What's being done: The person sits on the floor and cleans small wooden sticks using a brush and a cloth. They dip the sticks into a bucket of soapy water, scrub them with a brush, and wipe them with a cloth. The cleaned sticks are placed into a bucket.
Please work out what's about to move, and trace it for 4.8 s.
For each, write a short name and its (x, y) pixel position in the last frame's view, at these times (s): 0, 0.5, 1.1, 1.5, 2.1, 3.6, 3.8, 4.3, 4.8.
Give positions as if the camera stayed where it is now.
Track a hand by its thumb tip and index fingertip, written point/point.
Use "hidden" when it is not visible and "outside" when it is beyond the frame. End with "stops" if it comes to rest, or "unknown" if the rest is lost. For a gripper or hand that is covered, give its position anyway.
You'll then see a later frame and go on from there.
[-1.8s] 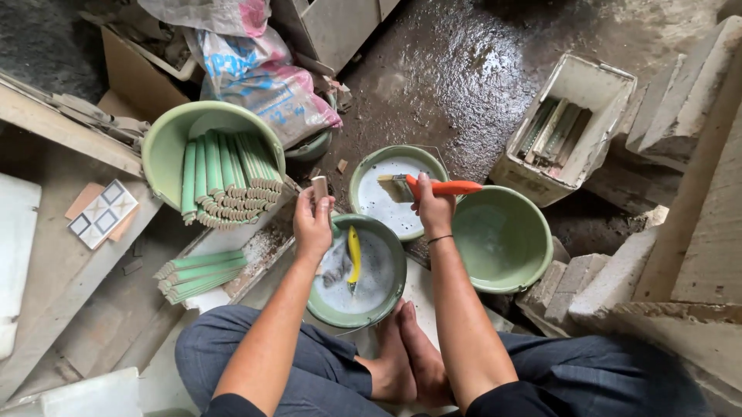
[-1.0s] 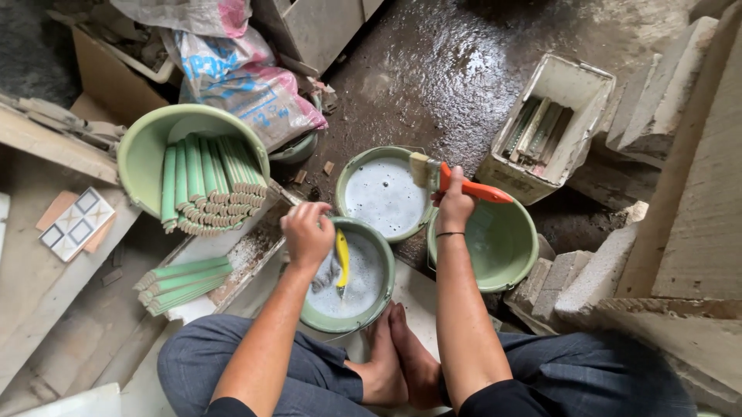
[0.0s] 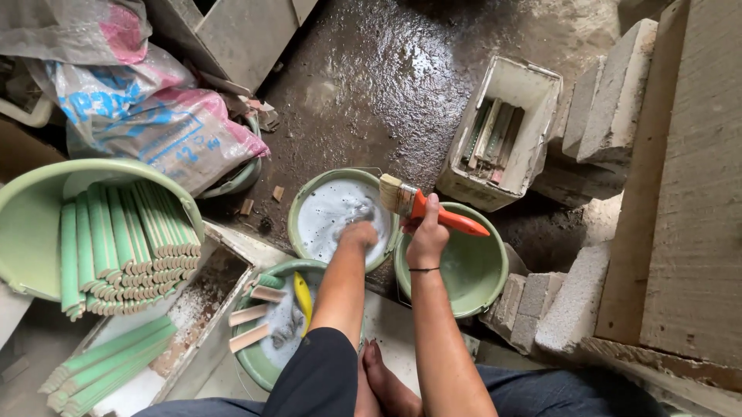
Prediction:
orange-handled paintbrush: (431, 211) (424, 211) (410, 210) (371, 235) (360, 229) (344, 239) stops
grey cloth: (284, 329) (284, 329) (284, 329) (284, 329) (284, 329) (296, 335) (292, 322) (305, 313) (304, 321)
left hand: (373, 241)/(367, 238) (373, 230)/(377, 226) (342, 199)/(352, 192) (337, 241)/(345, 226) (285, 306)/(279, 299) (293, 358)/(272, 360) (300, 350)/(299, 344) (303, 315)/(306, 310) (305, 340)/(308, 318)
right hand: (431, 196)/(421, 204) (420, 197)/(413, 205) (401, 198)/(397, 201) (362, 234)/(376, 239) (348, 236)/(359, 233) (284, 361)/(292, 347) (296, 325)/(279, 315) (301, 335)/(278, 297) (309, 328)/(311, 317)

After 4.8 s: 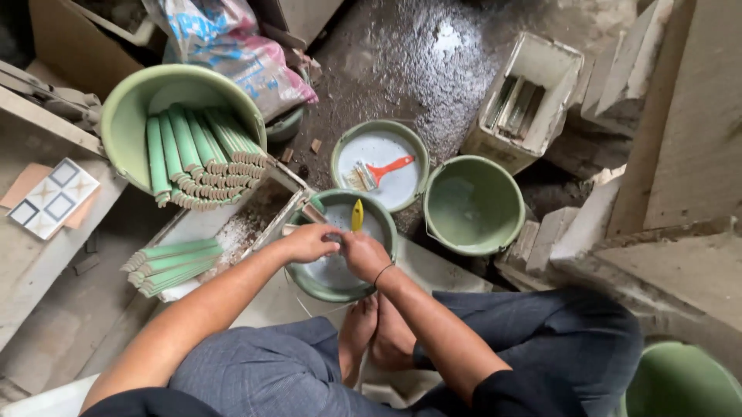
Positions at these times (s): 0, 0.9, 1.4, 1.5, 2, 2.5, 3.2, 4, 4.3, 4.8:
grey cloth: (336, 240) (345, 226) (345, 247) (354, 231) (350, 223) (350, 220) (356, 211) (360, 209) (366, 195) (366, 205)
green and tan stick: (291, 229) (310, 224) (320, 220) (334, 232) (334, 210) (336, 204) (345, 203) (345, 187) (351, 190) (344, 182)
left hand: (340, 248)/(342, 235) (302, 235)/(297, 238) (327, 221)/(326, 215) (331, 222)/(331, 213) (323, 193)/(321, 187) (324, 178)/(323, 172) (353, 169)/(352, 164) (345, 156)/(344, 155) (357, 169)/(353, 166) (335, 148)/(337, 146)
right hand: (339, 247)/(342, 240) (339, 232)/(341, 219) (343, 256)/(340, 241) (347, 236)/(350, 223) (344, 224)/(343, 208) (343, 220)/(346, 206) (344, 205)/(351, 195) (347, 206)/(354, 194) (354, 190)/(359, 180) (352, 199)/(359, 189)

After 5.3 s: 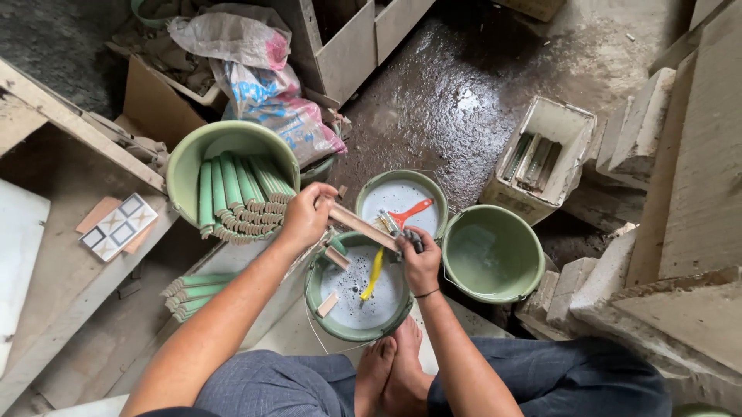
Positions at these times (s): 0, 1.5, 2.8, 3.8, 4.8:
grey cloth: (412, 240) (375, 221) (403, 206) (401, 230) (397, 253)
green and tan stick: (362, 226) (384, 207) (379, 232) (376, 235) (376, 240)
left hand: (331, 202)/(336, 192) (373, 239)/(368, 246) (373, 249)/(367, 260) (368, 236)/(365, 245) (370, 234)/(362, 251)
right hand: (399, 237)/(405, 226) (379, 219)/(383, 211) (406, 199)/(410, 191) (401, 219)/(404, 214) (404, 222)/(393, 227)

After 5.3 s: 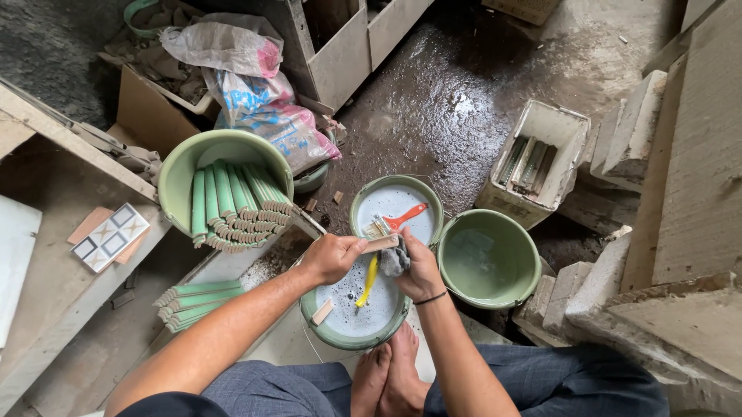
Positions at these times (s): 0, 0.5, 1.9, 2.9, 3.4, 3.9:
grey cloth: (394, 258) (394, 261) (367, 239) (354, 261) (381, 231) (390, 231)
green and tan stick: (373, 246) (375, 246) (355, 230) (338, 213) (382, 211) (390, 222)
left hand: (364, 241)/(363, 256) (368, 242)/(364, 260) (358, 217)/(348, 230) (336, 196)/(330, 211) (367, 229)/(365, 227) (374, 243)/(376, 226)
right hand: (402, 225)/(388, 232) (406, 230)/(392, 233) (354, 252)/(364, 233) (344, 264)/(351, 253) (375, 225)/(384, 220) (380, 227)/(390, 226)

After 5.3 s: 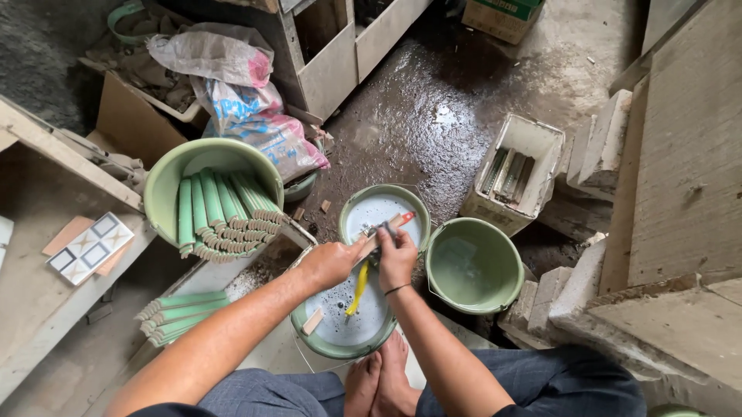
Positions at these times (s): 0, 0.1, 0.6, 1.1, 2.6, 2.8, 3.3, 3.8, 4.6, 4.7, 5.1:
grey cloth: (388, 234) (399, 224) (380, 247) (377, 259) (361, 243) (370, 243) (372, 229) (395, 216) (360, 233) (368, 231) (368, 232)
green and tan stick: (373, 241) (369, 246) (360, 242) (360, 246) (342, 269) (353, 256) (362, 246) (367, 247) (374, 227) stops
left hand: (359, 255)/(363, 240) (358, 256)/(362, 244) (352, 245)/(347, 253) (351, 246)/(336, 262) (353, 228)/(352, 267) (357, 236)/(365, 266) (363, 246)/(365, 266) (372, 267)/(366, 257) (363, 268)/(356, 252) (361, 271)/(353, 258) (362, 273)/(352, 243)
right hand: (378, 226)/(385, 227) (398, 216)/(404, 216) (384, 229)/(383, 227) (384, 230)/(374, 232) (368, 222)/(367, 215) (388, 213)/(381, 215) (383, 214)/(388, 203) (395, 204)/(400, 196) (366, 219)/(369, 219) (362, 218)/(367, 221) (369, 217)/(368, 219)

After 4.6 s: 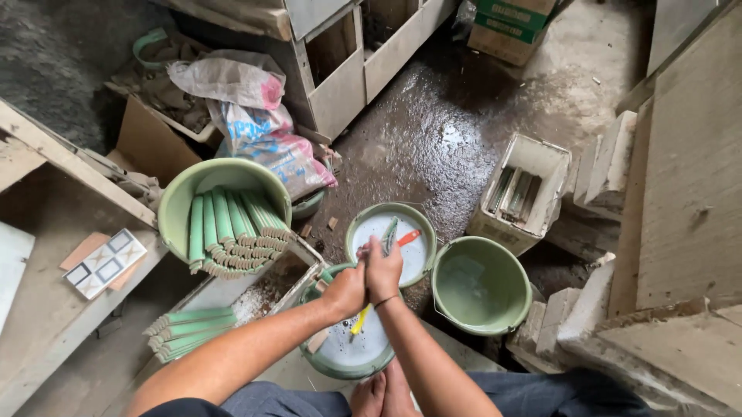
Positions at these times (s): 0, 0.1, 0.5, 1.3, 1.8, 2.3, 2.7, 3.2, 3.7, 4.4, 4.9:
grey cloth: (369, 250) (377, 248) (376, 249) (393, 236) (385, 249) (397, 243) (396, 249) (406, 244) (391, 249) (370, 264) (388, 276)
green and tan stick: (383, 244) (381, 247) (384, 246) (373, 262) (377, 259) (374, 259) (374, 263) (379, 269) (389, 245) (357, 241) (345, 238)
left hand: (371, 285)/(364, 269) (369, 289)/(361, 275) (370, 291)/(360, 259) (366, 290)/(360, 274) (365, 284)/(361, 268) (360, 286)/(359, 272) (358, 286)/(359, 278) (361, 291)/(362, 282) (369, 253)/(363, 241) (360, 232)/(352, 245) (323, 210)/(332, 211)
right hand: (374, 237)/(377, 237) (370, 235)/(375, 238) (377, 234)/(377, 236) (389, 225)/(389, 228) (384, 233)/(381, 239) (384, 238)/(385, 234) (386, 238)/(385, 238) (407, 231)/(406, 232) (369, 251)/(392, 230) (350, 274)/(371, 235) (371, 278)/(377, 257)

